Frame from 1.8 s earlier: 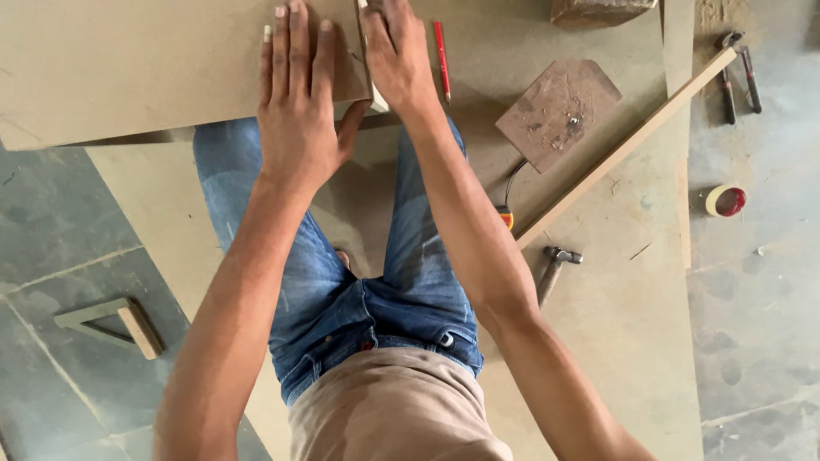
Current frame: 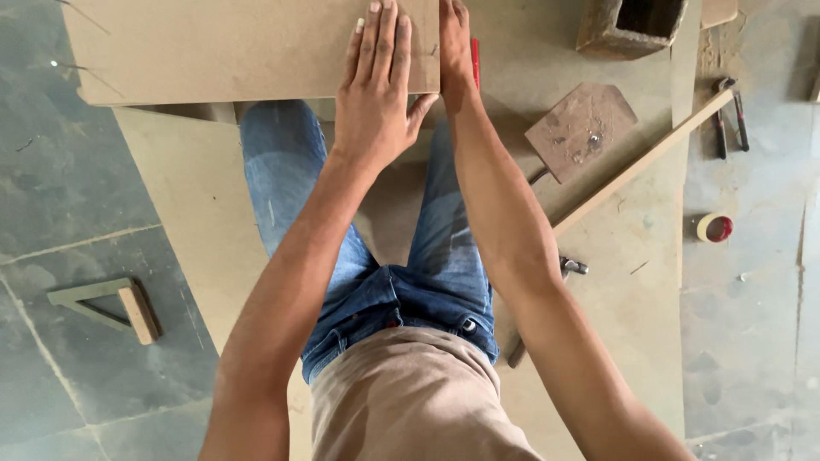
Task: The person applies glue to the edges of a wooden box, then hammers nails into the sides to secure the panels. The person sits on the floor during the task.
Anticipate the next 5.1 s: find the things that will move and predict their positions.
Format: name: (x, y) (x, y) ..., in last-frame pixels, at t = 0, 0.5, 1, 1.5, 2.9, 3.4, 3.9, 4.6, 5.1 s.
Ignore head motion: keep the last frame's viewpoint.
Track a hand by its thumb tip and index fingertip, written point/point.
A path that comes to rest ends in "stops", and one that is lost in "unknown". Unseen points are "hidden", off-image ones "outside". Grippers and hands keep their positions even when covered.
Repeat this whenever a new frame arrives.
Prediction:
ball-peen hammer: (553, 292) (553, 292) (553, 292) (553, 292) (567, 299) (538, 220) (538, 206) (654, 278) (583, 204)
wooden box: (256, 38) (261, 56) (256, 70) (258, 76) (295, 76) (283, 71) (258, 61) (262, 47) (253, 61)
left hand: (433, 95)/(400, 17) (429, 143)/(406, 67) (427, 145)/(407, 76) (428, 148)/(402, 77) (439, 144)/(408, 74) (431, 147)/(401, 79) (432, 146)/(400, 76) (426, 147)/(393, 76) (425, 145)/(393, 75)

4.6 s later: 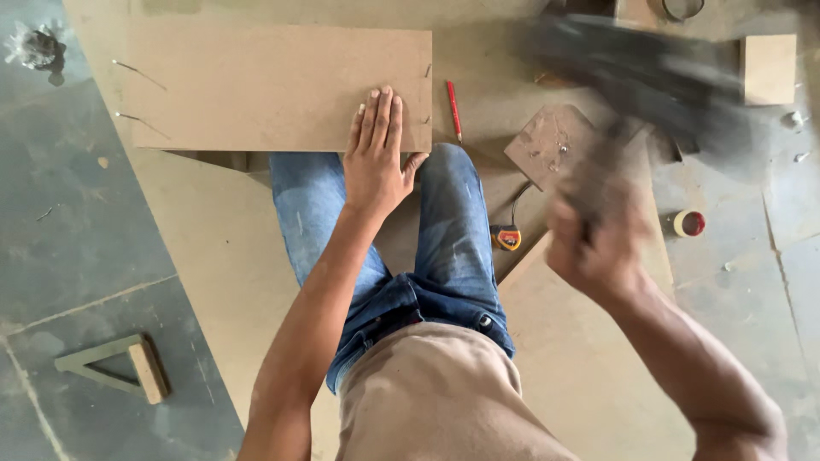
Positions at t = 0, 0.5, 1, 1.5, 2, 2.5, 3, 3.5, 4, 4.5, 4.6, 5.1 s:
ball-peen hammer: (609, 154) (540, 141) (615, 211) (520, 143) (520, 198) (537, 149) (541, 127) (475, 60) (455, 129) (424, 170) (415, 179) (406, 195)
wooden box: (279, 92) (272, 105) (277, 114) (275, 106) (277, 109) (285, 105) (285, 105) (280, 99) (318, 104) (342, 133) (345, 138) (353, 156)
right hand: (558, 202)/(574, 179) (547, 196)/(569, 186) (560, 215)/(566, 200) (521, 189)/(544, 169) (504, 214)/(516, 202) (488, 200)/(494, 198) (488, 180)/(495, 183) (434, 56)/(428, 60) (425, 130)/(427, 125) (401, 159)/(414, 135) (399, 159)/(411, 131) (397, 158)/(407, 135)

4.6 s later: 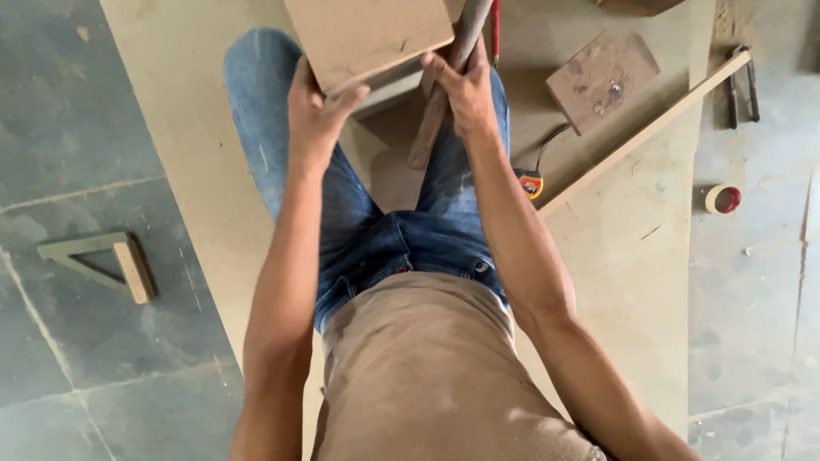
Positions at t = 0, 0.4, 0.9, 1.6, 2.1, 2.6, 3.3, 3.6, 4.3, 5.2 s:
ball-peen hammer: (456, 58) (449, 70) (445, 69) (406, 95) (478, 110) (420, 103) (370, 92) (361, 102) (338, 101) (357, 83)
wooden box: (365, 26) (371, 53) (370, 56) (328, 77) (332, 67) (278, 68) (287, 80) (289, 83) (282, 82) (266, 71)
left hand: (360, 79)/(328, 38) (377, 74)/(320, 41) (380, 73)/(320, 40) (312, 103)/(250, 65) (367, 103)/(386, 81) (277, 107)/(289, 93) (274, 105)/(286, 96) (273, 101)/(288, 102) (268, 105)/(281, 101) (269, 109)/(278, 99)
right hand: (429, 57)/(447, 25) (426, 55)/(442, 29) (426, 54)/(441, 34) (380, 98)/(396, 68) (446, 129)/(465, 99) (421, 152)/(422, 127) (391, 137)/(390, 112) (370, 132)/(368, 105) (362, 126)/(360, 94) (371, 129)/(382, 101)

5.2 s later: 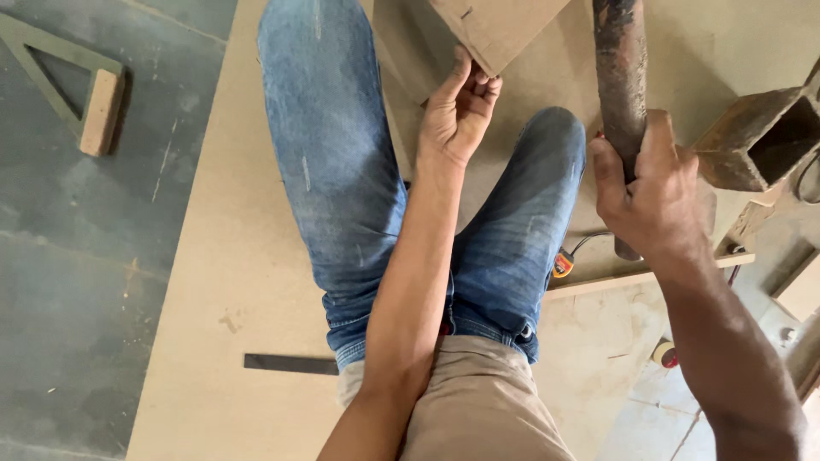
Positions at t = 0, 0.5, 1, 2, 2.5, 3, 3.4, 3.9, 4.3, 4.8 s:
ball-peen hammer: (621, 96) (597, 106) (596, 106) (587, 147) (569, 146) (574, 126) (580, 120) (569, 118) (565, 112) (564, 81)
wooden box: (497, 19) (493, 15) (493, 15) (493, 15) outside outside outside outside outside outside
left hand: (459, 56)/(466, 52) (433, 65)/(399, 14) (446, 70)/(421, 4) (446, 68)/(438, 63) (410, 20)/outside (415, 31)/outside (421, 36)/outside (454, 60)/outside (459, 83)/(421, 1) outside
right hand: (596, 146)/(630, 129) (575, 148)/(598, 142) (576, 159)/(591, 148) (569, 164)/(598, 131) (552, 171)/(567, 151) (554, 155)/(565, 140) (559, 155)/(568, 140) (549, 146)/(561, 124) (550, 144)/(575, 102) (553, 136)/(582, 85)

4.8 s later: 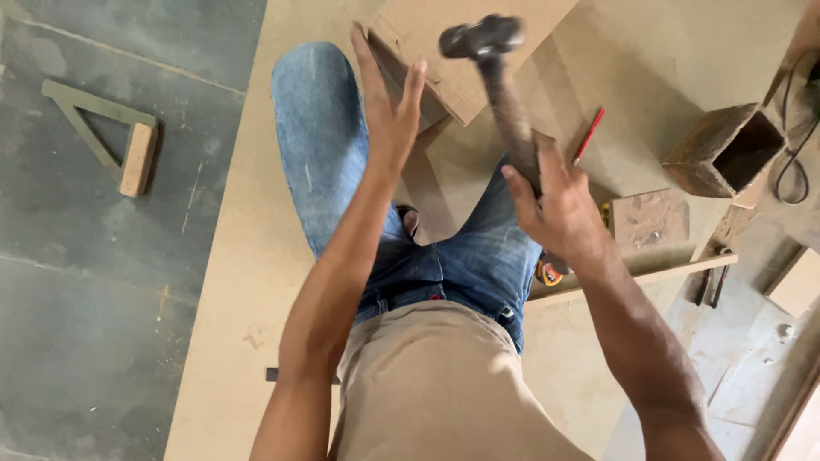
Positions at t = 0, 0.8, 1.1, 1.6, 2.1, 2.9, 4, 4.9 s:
ball-peen hammer: (515, 134) (508, 137) (599, 150) (556, 147) (530, 150) (542, 160) (564, 175) (566, 181)
wooden box: (468, 32) (470, 31) (464, 50) (456, 62) (457, 56) (460, 64) (460, 64) outside
left hand: (420, 69)/(353, 33) (421, 67)/(355, 43) (422, 65)/(358, 39) (423, 65)/(360, 40) (437, 124)/(404, 72) (451, 163)/(444, 117) (468, 165)/(445, 114) (433, 96)/(397, 56)
right hand: (510, 175)/(529, 137) (513, 178)/(525, 163) (512, 183)/(525, 158) (514, 184)/(534, 161) (514, 178)/(527, 163) (521, 185)/(529, 180) (543, 189)/(546, 187) (548, 184)/(551, 180)

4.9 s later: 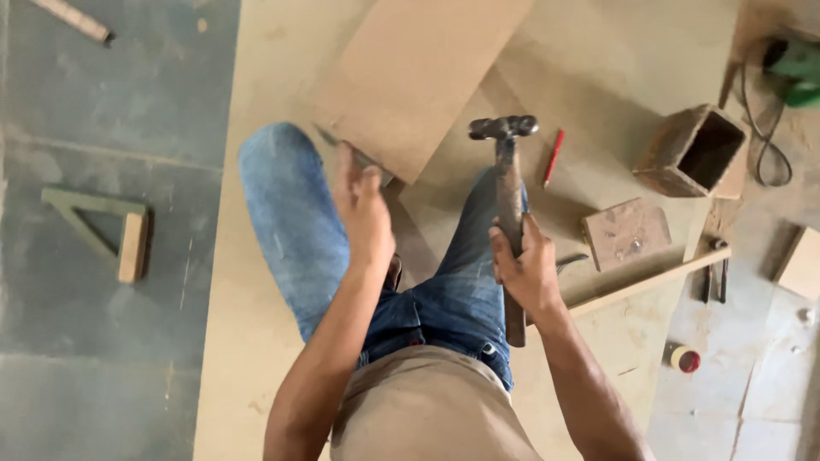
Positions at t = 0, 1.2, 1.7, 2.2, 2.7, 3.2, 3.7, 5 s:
ball-peen hammer: (510, 224) (639, 267) (664, 288) (636, 292) (659, 294) (671, 226) (578, 93) (580, 95)
wooden box: (423, 74) (523, 75) (559, 56) (526, 90) (515, 71) (556, 92) (545, 63) (523, 117)
left hand: (370, 168)/(333, 137) (474, 169)/(452, 170) (535, 187)/(536, 166) (531, 174)/(532, 171) (593, 163)/(593, 171) (459, 98)/(422, 86) (434, 20)/(429, 18) (499, 203)/(469, 162)
right hand: (493, 230)/(497, 224) (622, 284)/(630, 286) (645, 299)/(646, 295) (607, 295)/(605, 289) (630, 301)/(628, 297) (633, 237)/(650, 248) (566, 114)/(603, 89) (588, 165)/(620, 148)

